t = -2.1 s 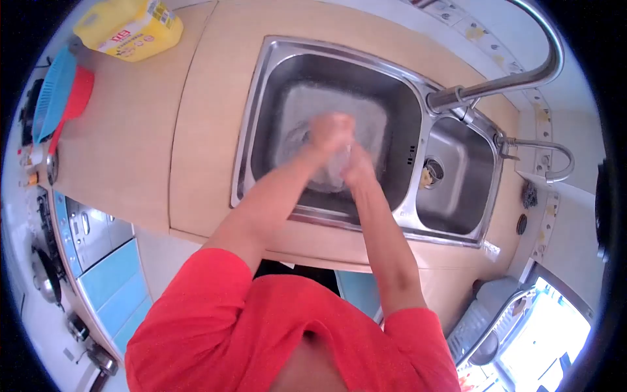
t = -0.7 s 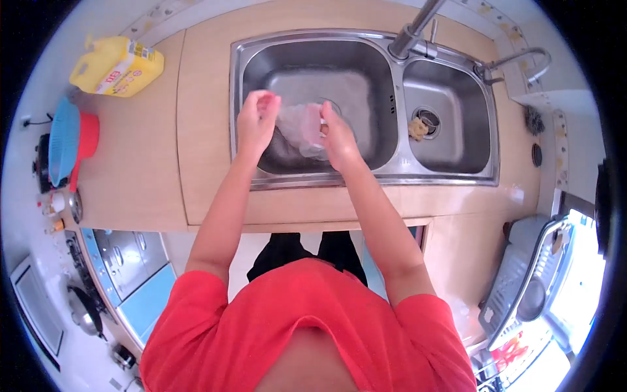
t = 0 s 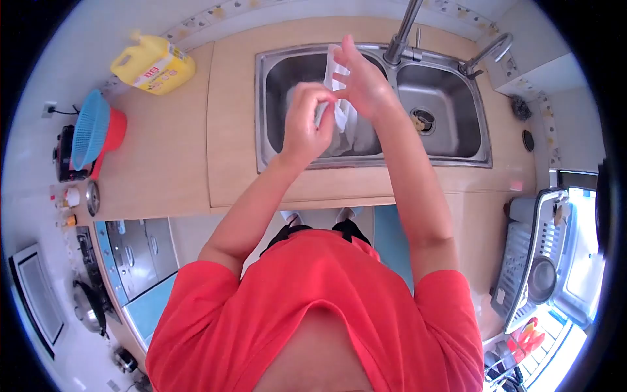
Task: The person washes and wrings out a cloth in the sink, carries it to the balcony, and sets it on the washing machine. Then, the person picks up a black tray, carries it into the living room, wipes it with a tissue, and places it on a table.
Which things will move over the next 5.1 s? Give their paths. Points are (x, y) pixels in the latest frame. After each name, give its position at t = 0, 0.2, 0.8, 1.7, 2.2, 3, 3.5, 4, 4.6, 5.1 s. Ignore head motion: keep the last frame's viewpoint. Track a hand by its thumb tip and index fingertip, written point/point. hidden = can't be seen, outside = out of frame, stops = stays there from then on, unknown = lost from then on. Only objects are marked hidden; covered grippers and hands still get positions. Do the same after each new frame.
white cloth: (342, 108) (321, 88) (329, 65) (336, 93) (343, 84) (324, 61) (321, 39) (318, 34) (314, 76) (327, 104)
left hand: (331, 109)/(337, 100) (354, 131)/(357, 114) (301, 104)/(303, 98) (340, 50)/(350, 51) (347, 42)/(361, 36) outside outside outside (294, 52)/(294, 51) (328, 98)/(321, 94)
right hand: (349, 36)/(338, 50) (334, 7)/(331, 26) outside (383, 88)/(374, 88) (364, 99)/(363, 94) (392, 41)/(400, 26) (435, 1)/outside outside (372, 47)/(374, 39) (336, 95)/(345, 86)

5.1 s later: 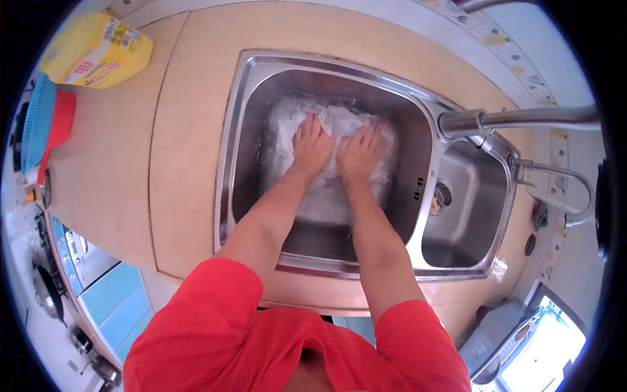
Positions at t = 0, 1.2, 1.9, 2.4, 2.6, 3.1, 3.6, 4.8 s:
white cloth: (331, 147) hidden (328, 159) (319, 227) outside (321, 174) outside (343, 151)

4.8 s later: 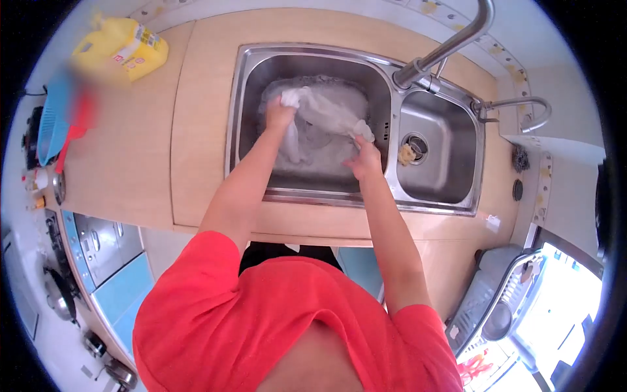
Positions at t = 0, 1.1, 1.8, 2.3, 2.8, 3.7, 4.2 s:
white cloth: (323, 113) (302, 122) (330, 130) (340, 115) (319, 120) (275, 136) (305, 134)
left hand: (293, 110)/(287, 98) (295, 77)/(305, 83) (273, 58)/(306, 57) (333, 40)/(336, 51) (338, 102)/(329, 102) (317, 88)/(335, 89) (339, 129)/(344, 128)
right hand: (357, 134)/(360, 137) (329, 113)/(304, 115) (352, 121)/(313, 111) (367, 132)/(325, 118) (300, 139)/(323, 132) (285, 140)/(281, 135) (273, 158)/(275, 150)

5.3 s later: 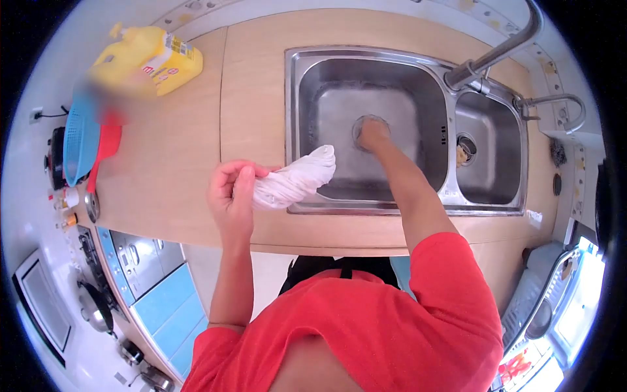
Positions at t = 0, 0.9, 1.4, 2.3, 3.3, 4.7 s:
white cloth: (294, 179) (289, 184) (290, 196) (277, 197) (256, 216) (427, 135)
round metal sink stopper: (370, 130) (346, 107) (362, 145) (389, 160) (396, 113) (499, 144)
left hand: (248, 168)/(250, 164) (253, 176)/(255, 175) (246, 177)/(250, 173) (216, 180)/(221, 178) (203, 200)/(207, 195) (472, 82)/(441, 17)
right hand: (364, 135)/(367, 126) (347, 114)/(352, 103) (367, 150)/(371, 144) (388, 147)/(393, 145) (406, 107)/(401, 111) (507, 147)/(503, 147)

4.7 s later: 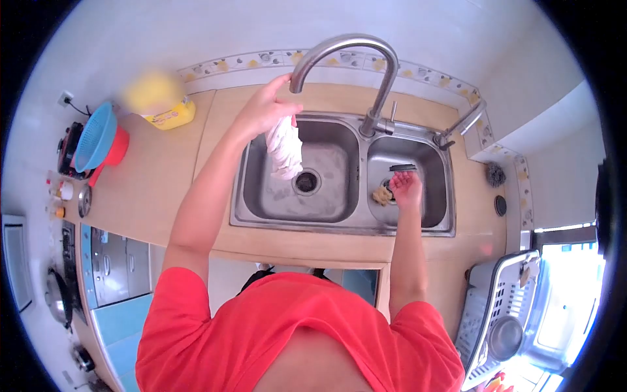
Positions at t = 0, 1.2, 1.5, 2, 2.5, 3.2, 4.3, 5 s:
white cloth: (284, 145) (207, 204) (204, 208) (204, 209) (199, 213) (171, 222) stops
round metal sink stopper: (403, 169) (411, 102) (409, 97) (412, 100) (395, 125) (292, 148) (329, 172) (285, 156)
left hand: (300, 109)/(296, 81) (196, 174)/(193, 153) (190, 177)/(188, 159) (191, 178)/(191, 162) (186, 184)/(187, 164) (161, 197)/(163, 177) stops
right hand: (411, 170)/(406, 170) (412, 102)/(407, 99) (410, 98)/(404, 94) (414, 100)/(407, 96) (396, 129)/(397, 125) (291, 143)/(294, 147) (320, 167)/(328, 165) (288, 151)/(285, 157)

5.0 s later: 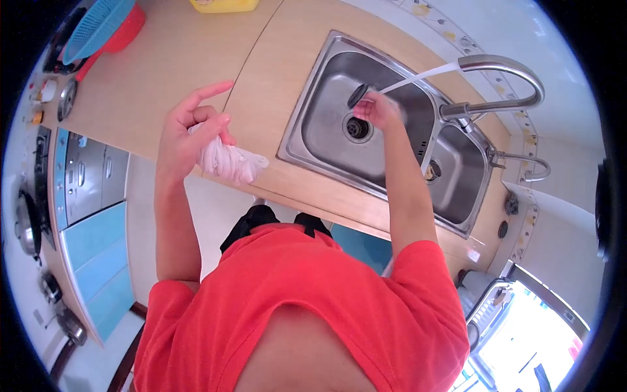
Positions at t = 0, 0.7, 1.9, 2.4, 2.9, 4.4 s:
white cloth: (231, 160) (250, 128) (519, 232) (566, 232) (506, 176) (525, 81)
round metal sink stopper: (358, 96) (357, 123) (365, 137) stops
left hand: (223, 118)/(229, 85) (248, 99)/(255, 74) (360, 91)/(373, 79) (323, 42)/(380, 56) (426, 196)/(439, 162) (514, 49)/(509, 43)
right hand: (365, 94)/(359, 98) (354, 130)/(357, 123) (543, 265)/(540, 246) (557, 260)/(558, 249) (533, 192)/(533, 171) (539, 90)/(559, 97)

